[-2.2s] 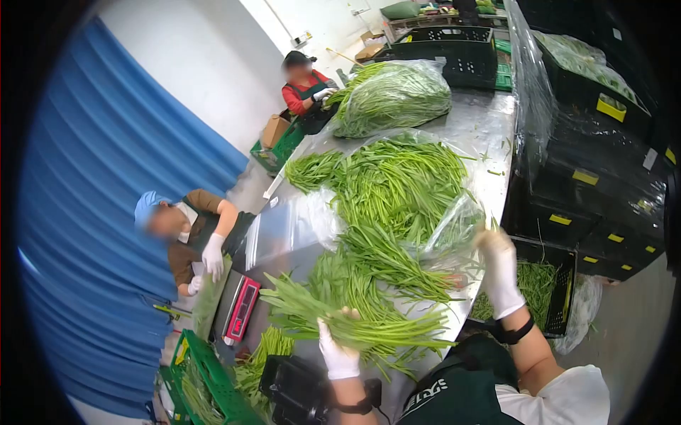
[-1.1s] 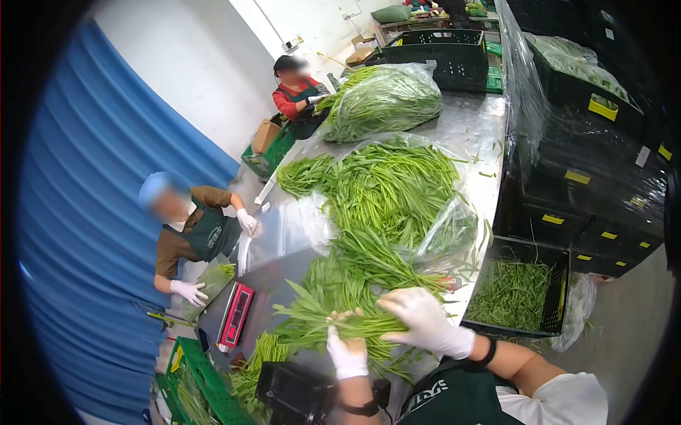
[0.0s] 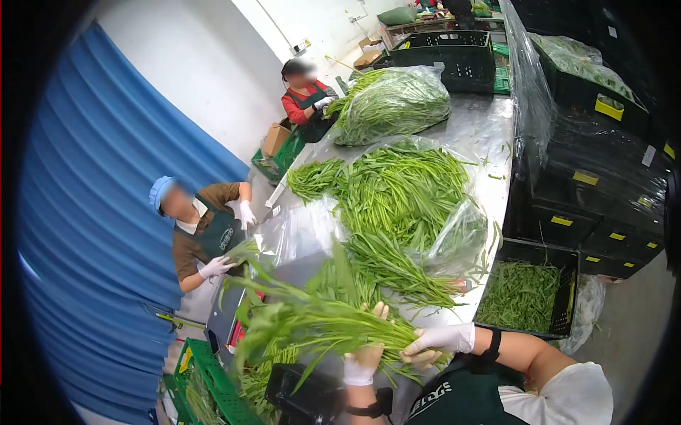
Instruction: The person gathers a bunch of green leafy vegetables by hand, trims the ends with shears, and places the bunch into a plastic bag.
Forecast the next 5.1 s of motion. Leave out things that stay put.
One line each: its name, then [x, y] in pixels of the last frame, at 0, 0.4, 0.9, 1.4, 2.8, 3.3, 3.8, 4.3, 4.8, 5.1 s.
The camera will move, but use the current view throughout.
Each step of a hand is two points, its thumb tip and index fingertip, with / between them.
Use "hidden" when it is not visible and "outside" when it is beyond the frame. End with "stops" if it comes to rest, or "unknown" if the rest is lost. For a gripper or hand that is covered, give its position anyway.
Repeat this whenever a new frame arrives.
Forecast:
left hand: [348, 349]/[366, 306] [344, 320]/[353, 313] [350, 320]/[358, 320] [354, 323]/[355, 319] [326, 319]/[341, 318] [310, 317]/[328, 318] [333, 314]/[343, 316] [352, 300]/[363, 304] [336, 307]/[348, 300] [332, 311]/[348, 300]
right hand: [402, 353]/[409, 363] [398, 335]/[392, 315] [394, 332]/[391, 303] [385, 322]/[386, 315] [378, 321]/[380, 321] [474, 271]/[476, 258] [368, 333]/[370, 326] [380, 326]/[379, 320] [380, 319]/[380, 317] [390, 315]/[389, 317]

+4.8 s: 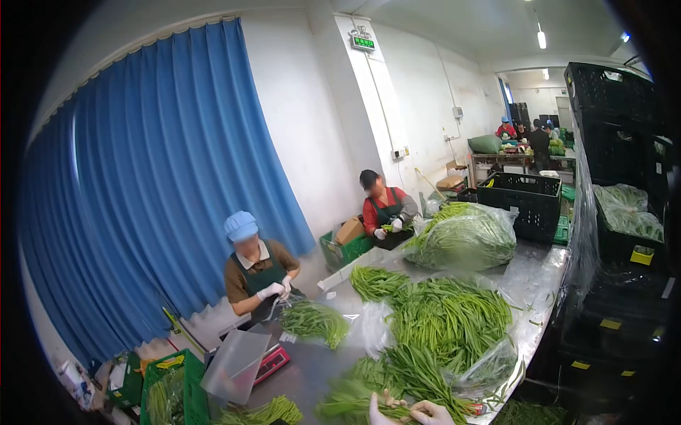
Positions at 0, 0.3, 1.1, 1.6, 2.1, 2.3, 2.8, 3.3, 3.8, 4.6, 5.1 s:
bunch of water spinach: [360, 405] [370, 408] [398, 412] [398, 397] [407, 391] [410, 391] [411, 391] [427, 389] [426, 385] [423, 367] [412, 376]
left hand: [372, 395]/[385, 394] [372, 397]/[388, 393] [386, 387]/[400, 383] [427, 412]/[432, 413] [418, 420]/[424, 424] outside outside outside outside [431, 422]/[423, 423] [422, 424]/[419, 423]
right hand: [416, 413]/[415, 412] [426, 411]/[424, 413] outside outside/[432, 417] [450, 412]/[444, 407] [443, 412]/[439, 403] [407, 422]/[404, 417] [525, 370]/[540, 351] [445, 415]/[446, 407] [434, 412]/[435, 402] [431, 412]/[431, 396]

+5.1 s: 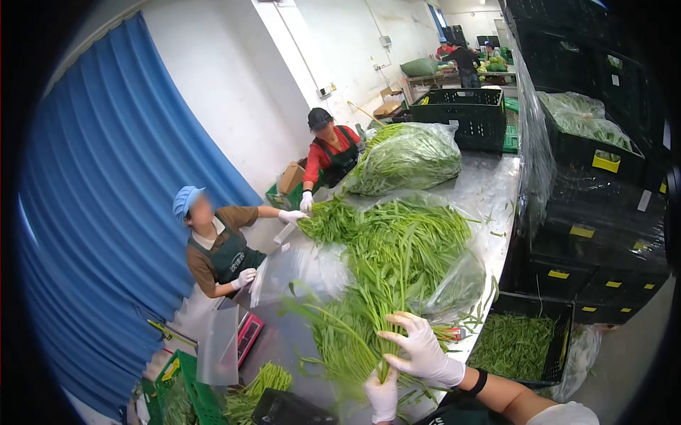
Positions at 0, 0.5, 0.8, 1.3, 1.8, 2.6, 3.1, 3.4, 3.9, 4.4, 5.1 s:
bunch of water spinach: [367, 313] [365, 325] [371, 323] [376, 327] [371, 332] [351, 328] [355, 344] [362, 339] [383, 332] [359, 343] [321, 350]
left hand: [392, 365]/[390, 362] [389, 366]/[398, 378] [373, 365]/[390, 367] [375, 372]/[399, 373] [391, 374]/[390, 378] [389, 381]/[380, 379] [393, 388]/[388, 389] [395, 388]/[389, 387] [399, 381]/[394, 380] [366, 371]/[385, 362] [344, 379]/[346, 368]
right hand: [391, 352]/[385, 335] [386, 358]/[379, 338] [414, 346]/[411, 333] [390, 365]/[383, 358] [392, 372]/[390, 366] [424, 340]/[419, 328] [383, 340]/[381, 333] [386, 336]/[389, 333] [525, 263]/[518, 259] [493, 296]/[498, 285] [436, 341]/[432, 345]

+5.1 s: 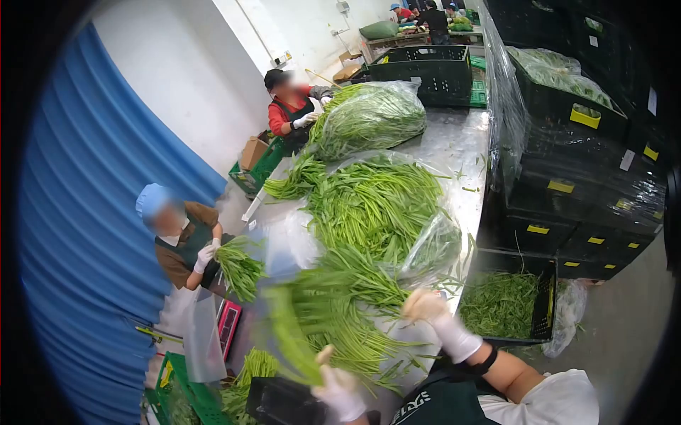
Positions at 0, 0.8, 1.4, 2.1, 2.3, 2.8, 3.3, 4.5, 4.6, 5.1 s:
bunch of water spinach: [293, 335] [252, 363] [255, 376] [304, 365] stops
loose pile of water spinach: [340, 324] [332, 325] [341, 300] [347, 300] [348, 301] [347, 305] [344, 301] [329, 301] stops
bunch of water spinach: hidden hidden hidden hidden hidden [360, 313] [358, 311] [355, 309] [346, 313] [346, 317]
left hand: [322, 363]/[322, 351] [306, 373]/[313, 366] [297, 389]/[303, 382] [354, 383]/[355, 382] [351, 393]/[339, 392] [375, 373]/[371, 364] [378, 336]/[377, 329] [380, 313]/[389, 305] [362, 309]/[372, 305] [375, 324]/[380, 320]
right hand: [414, 314]/[410, 318] [347, 382]/[341, 372] [381, 334]/[367, 330] [390, 329]/[386, 324] [397, 312]/[396, 296] [379, 316]/[385, 304] [380, 310]/[382, 310] [382, 335]/[380, 338] [396, 328]/[391, 317] [397, 335]/[394, 320]

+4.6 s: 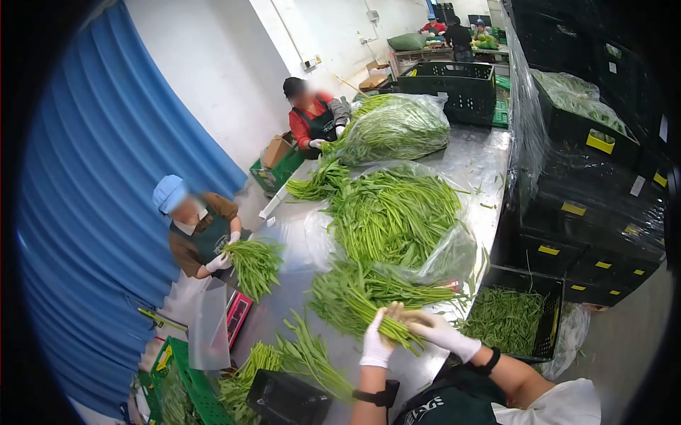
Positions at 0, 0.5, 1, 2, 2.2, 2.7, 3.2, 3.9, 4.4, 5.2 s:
bunch of water spinach: [364, 311] [367, 314] [384, 309] [376, 311] [374, 313] [375, 311] [379, 311] [455, 277] [453, 260] [386, 297]
left hand: [379, 310]/[390, 306] [393, 323]/[398, 320] [419, 344]/[415, 349] [404, 354]/[410, 344] [399, 354]/[405, 347] [390, 353]/[405, 340] [393, 349]/[404, 353] [360, 361]/[352, 350] [393, 349]/[395, 339] [411, 350]/[416, 348]
right hand: [412, 330]/[407, 319] [415, 333]/[414, 318] [400, 319]/[395, 302] [404, 331]/[398, 321] [397, 341]/[402, 338] [440, 293]/[431, 307] [433, 302]/[437, 297] [444, 300]/[441, 301] [438, 299]/[434, 298] [413, 320]/[419, 310]

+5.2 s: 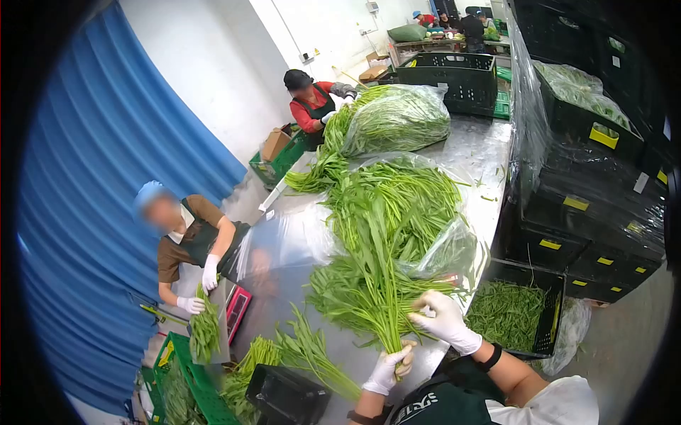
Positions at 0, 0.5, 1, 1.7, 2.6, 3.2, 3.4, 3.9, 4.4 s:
bunch of water spinach: [383, 292] [378, 293] [373, 300] [380, 301] [379, 301] [380, 297] [380, 298] [373, 296] [362, 305]
left hand: [408, 347]/[414, 344] [396, 342]/[401, 340] [401, 341]/[398, 339] [409, 345]/[403, 340] [389, 340]/[386, 332] [381, 334]/[400, 337] [379, 336]/[399, 341] [392, 336]/[398, 327] [377, 352]/[390, 360]
right hand: [410, 316]/[417, 306] [401, 347]/[401, 348] [382, 341]/[390, 328] [400, 347]/[399, 342] [384, 361]/[391, 355] [394, 331]/[396, 321] [394, 339]/[393, 329] [390, 346]/[387, 327] [388, 308]/[386, 296]

